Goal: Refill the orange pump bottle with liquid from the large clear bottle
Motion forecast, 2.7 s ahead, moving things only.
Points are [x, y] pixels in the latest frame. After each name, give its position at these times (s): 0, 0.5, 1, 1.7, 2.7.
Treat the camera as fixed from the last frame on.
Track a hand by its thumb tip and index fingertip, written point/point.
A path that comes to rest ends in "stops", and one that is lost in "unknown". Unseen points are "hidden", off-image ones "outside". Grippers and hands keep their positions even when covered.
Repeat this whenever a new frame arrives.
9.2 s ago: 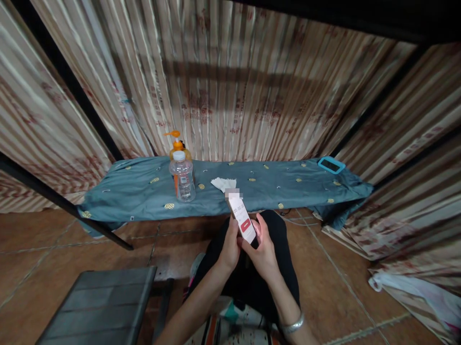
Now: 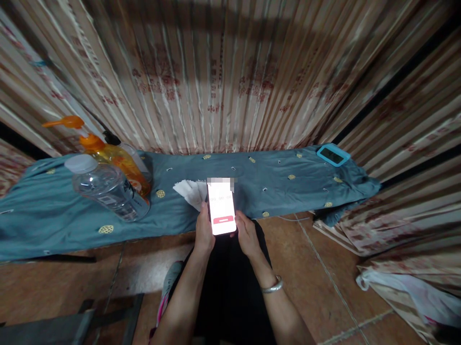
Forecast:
right hand: [233, 215]/[228, 222] [230, 219]/[226, 222] [230, 220]/[226, 222] [235, 215]/[236, 228] [233, 216]/[236, 228]

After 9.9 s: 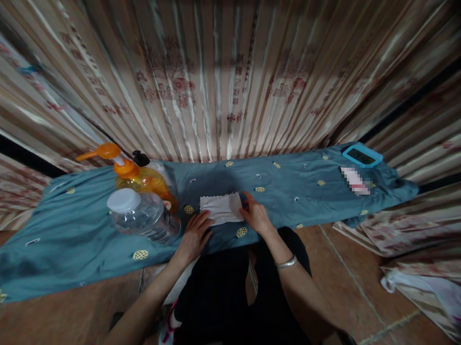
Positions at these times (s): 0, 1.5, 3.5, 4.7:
white cloth: [221, 208] [220, 203] [216, 222] [216, 222]
right hand: [241, 209]/[242, 193] [231, 217]/[231, 202] [156, 202]/[155, 186] [92, 208]/[135, 190]

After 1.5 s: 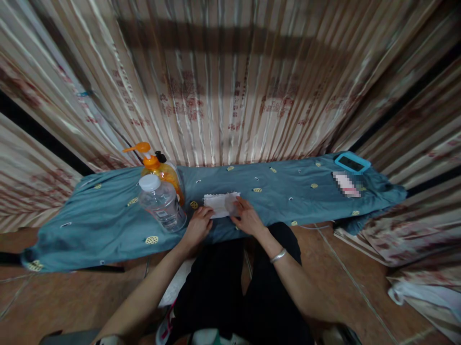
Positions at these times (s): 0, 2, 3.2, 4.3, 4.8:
right hand: [231, 215]/[232, 202] [171, 187]/[170, 176] [126, 188]/[153, 181] [148, 195]/[162, 186] [152, 192]/[161, 184]

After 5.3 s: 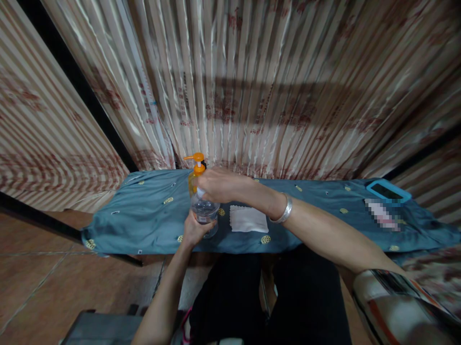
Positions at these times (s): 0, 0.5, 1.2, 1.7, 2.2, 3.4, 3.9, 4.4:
white bottle cap: [201, 191] [201, 191] [255, 211] [294, 208] [308, 216] stops
orange pump bottle: [195, 180] [195, 180] [195, 180] [195, 180] [195, 180] [204, 181] [252, 191] [271, 204]
right hand: [204, 194]/[198, 188] [203, 193]/[197, 186] [246, 215]/[247, 213] [289, 206]/[293, 207] [303, 214]/[309, 211] [200, 179]/[201, 173] [257, 176]/[261, 173] [274, 188]/[279, 183]

